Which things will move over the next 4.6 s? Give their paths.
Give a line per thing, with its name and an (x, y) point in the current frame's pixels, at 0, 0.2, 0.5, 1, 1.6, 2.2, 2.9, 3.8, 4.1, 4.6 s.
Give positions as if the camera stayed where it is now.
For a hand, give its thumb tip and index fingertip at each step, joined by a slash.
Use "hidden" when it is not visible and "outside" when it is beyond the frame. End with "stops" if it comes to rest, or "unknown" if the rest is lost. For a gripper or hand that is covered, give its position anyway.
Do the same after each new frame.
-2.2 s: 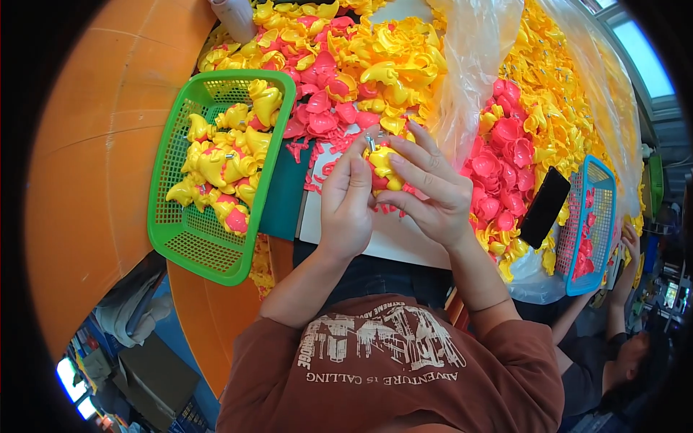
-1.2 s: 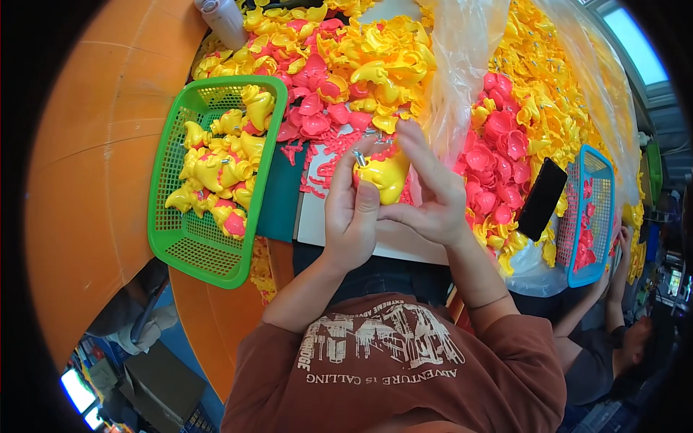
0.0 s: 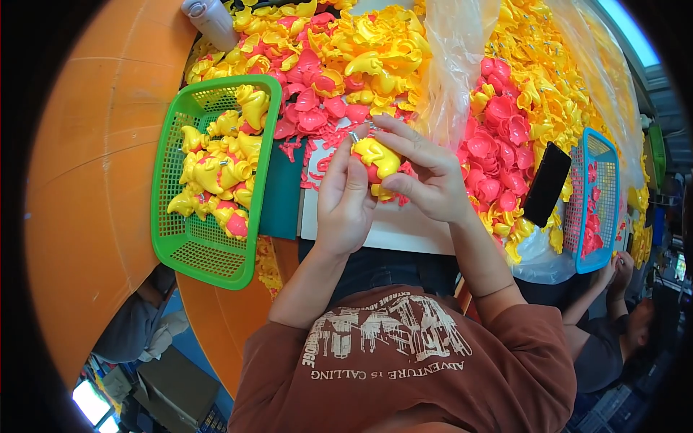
yellow and pink toy dinosaur: (377, 161) (376, 162) (378, 163) (376, 168) (384, 173) (385, 161) (372, 151) (370, 155) (318, 139) (198, 128)
left hand: (346, 153)/(359, 125) (354, 158)/(364, 130) (354, 160)/(363, 130) (351, 163)/(356, 128) (375, 190)/(369, 138) (377, 175)/(354, 140) (368, 163)/(353, 137) (382, 170)/(362, 143) (303, 154)/(295, 134) (327, 148)/(326, 132)
right hand: (384, 186)/(376, 136) (385, 185)/(373, 137) (386, 184)/(376, 137) (382, 198)/(378, 143) (410, 149)/(388, 124) (402, 127)/(392, 114) (381, 167)/(379, 120) (399, 131)/(375, 148) (391, 134)/(388, 117) (477, 134)/(494, 113)

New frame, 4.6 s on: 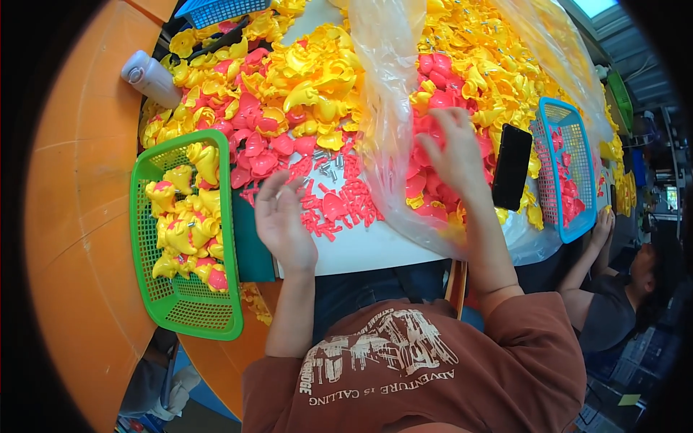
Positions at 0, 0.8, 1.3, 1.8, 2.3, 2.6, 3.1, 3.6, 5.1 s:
yellow toy half-shell with metal pin: hidden hidden hidden hidden hidden (323, 183) (310, 203) (282, 213) (302, 207)
handful of yellow plastic shells: hidden (458, 91) (422, 108) stops
left hand: (279, 191)/(276, 175) (294, 202)/(291, 190) (297, 207)/(296, 195) (292, 207)/(293, 197) (299, 204)/(299, 192) (319, 189)/(324, 170) (295, 206)/(289, 184) (279, 215)/(271, 198) (306, 203)/(301, 190)
right hand: (427, 136)/(440, 110) (457, 103)/(447, 92) (489, 77)/(470, 42) (476, 78)/(463, 55) (463, 112)/(455, 75) (337, 167)/(326, 149) (325, 201)/(316, 183) (314, 183)/(311, 179) (321, 178)/(313, 167)

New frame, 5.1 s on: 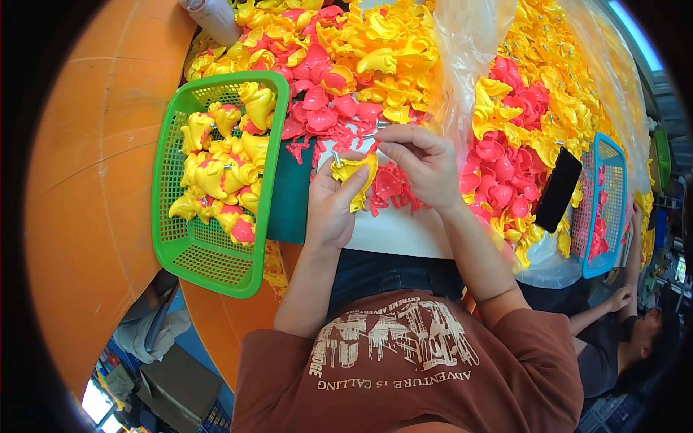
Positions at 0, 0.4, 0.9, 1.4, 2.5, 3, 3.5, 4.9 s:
yellow toy half-shell with metal pin: (356, 173) (369, 177) (369, 179) (362, 180) (356, 161) (360, 160) (355, 156) (380, 146)
small pink toy spine strip: (375, 147) (374, 157) (371, 159) (365, 163) hidden hidden hidden hidden
pink oval toy belly piece: hidden hidden hidden hidden (368, 160) (384, 164) (386, 171) (379, 160)
left hand: (363, 169)/(359, 155) (382, 170)/(380, 154) (383, 176)/(380, 160) (378, 172)/(372, 159) (375, 158)/(363, 144) (327, 150)/(359, 137) (365, 152)/(366, 137) (337, 144)/(377, 124)
right hand: (386, 149)/(380, 135) (391, 164)/(386, 155) (391, 170)/(382, 160) (376, 170)/(371, 160) (394, 171)/(393, 152) (394, 161)/(395, 148) (406, 158)/(402, 142) (394, 177)/(395, 166)

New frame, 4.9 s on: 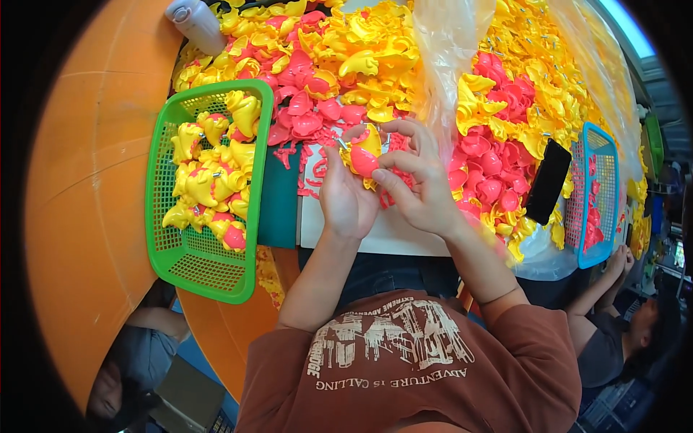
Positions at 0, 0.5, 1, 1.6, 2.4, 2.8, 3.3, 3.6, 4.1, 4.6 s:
yellow toy half-shell with metal pin: (364, 147) (370, 151) (367, 152) (336, 142) (355, 153) (364, 151) (367, 153) (366, 163) (370, 173) (369, 175)
pink oval toy belly piece: (364, 161) (363, 166) (357, 168) (324, 153) (343, 151) (351, 155) (352, 159) (358, 170) (365, 177) (367, 182)
yellow toy half-shell: (360, 64) (360, 64) (360, 64) (368, 91) (380, 131) (385, 139) (392, 153) (376, 168) (383, 172) (380, 177)
left hand: (322, 148)/(361, 126) (326, 146)/(365, 128) (325, 145)/(363, 126) (295, 139)/(329, 122) (319, 128)/(357, 118) (326, 133)/(362, 119) (328, 133)/(366, 120) (331, 139)/(368, 125) (339, 146)/(378, 130) (339, 149)/(377, 134)
right hand: (379, 177)/(380, 167) (380, 182)/(380, 172) (372, 182)/(373, 173) (370, 71)/(356, 53) (388, 164)/(395, 139) (392, 141)/(401, 114) (389, 175)/(411, 104) (381, 203)/(370, 140) (390, 208)/(377, 158) (387, 207)/(370, 158)

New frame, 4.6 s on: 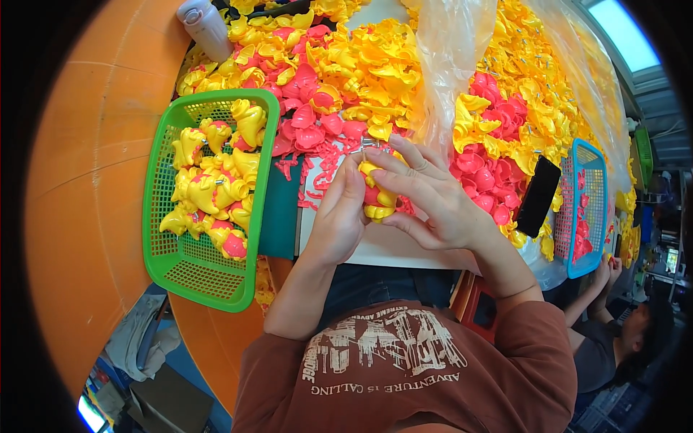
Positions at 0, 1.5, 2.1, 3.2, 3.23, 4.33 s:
yellow toy half-shell with metal pin: (372, 188) (368, 171) (371, 159) hidden hidden (376, 170)
pink oval toy belly piece: (370, 195) (360, 189) hidden (367, 171) (366, 172) hidden
yellow toy half-shell: (381, 191) (380, 177) (382, 165) (380, 154) (378, 154) (387, 172)
left hand: (345, 162)/(380, 149) (390, 188)/(370, 151) (388, 176)/(371, 138) (377, 178)/(363, 145) (377, 178)/(363, 146) (390, 188)/(370, 156)
right hand: (388, 220)/(375, 173) (391, 149)/(378, 138) (400, 134)/(391, 120) (393, 180)/(381, 116) (391, 181)/(381, 115) (416, 136)/(394, 161)

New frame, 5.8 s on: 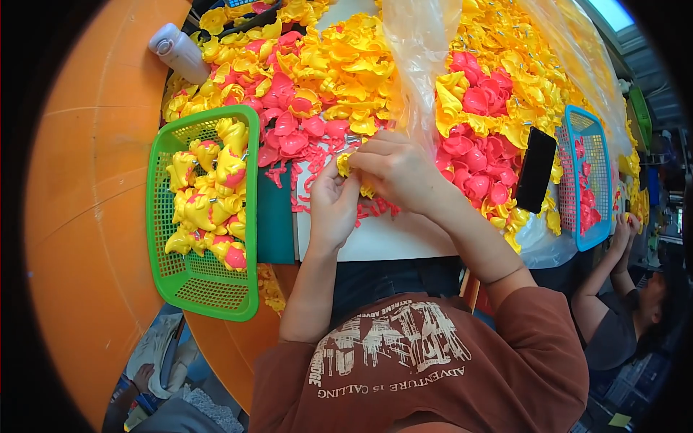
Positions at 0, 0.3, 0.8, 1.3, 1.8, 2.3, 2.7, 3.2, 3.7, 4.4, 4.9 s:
yellow toy half-shell: (351, 170) (353, 169) (349, 172) (346, 170) (359, 189) (319, 179) (313, 171) (318, 155) (339, 154) (341, 154) (348, 162)
small metal pin: hidden hidden (359, 156) (355, 156) (322, 163) (298, 169) (291, 165) (298, 157) (314, 150) (319, 152) (327, 157)
pink oval toy belly piece: (337, 128) (337, 128) (337, 128) (337, 128) (337, 128) (338, 128) (339, 129) (348, 146) (335, 165) (333, 171) (338, 179)
left hand: (357, 168)/(361, 155) (344, 166)/(355, 148) (343, 170)/(346, 151) (338, 173)/(336, 152) (353, 179)/(361, 167) (314, 177)/(317, 166) (316, 164)/(313, 154) (334, 148)/(324, 134) (297, 159)/(333, 136) (303, 159)/(334, 137) (311, 162)/(342, 141)
right hand: (364, 169)/(356, 160) (362, 175)/(355, 165) (365, 162)/(357, 151) (364, 163)/(362, 157) (349, 161)/(350, 154) (343, 128)/(344, 126) (344, 130)/(331, 115) (362, 148)/(360, 135) (350, 176)/(349, 168) (353, 181)/(349, 172) (355, 190)/(351, 181)

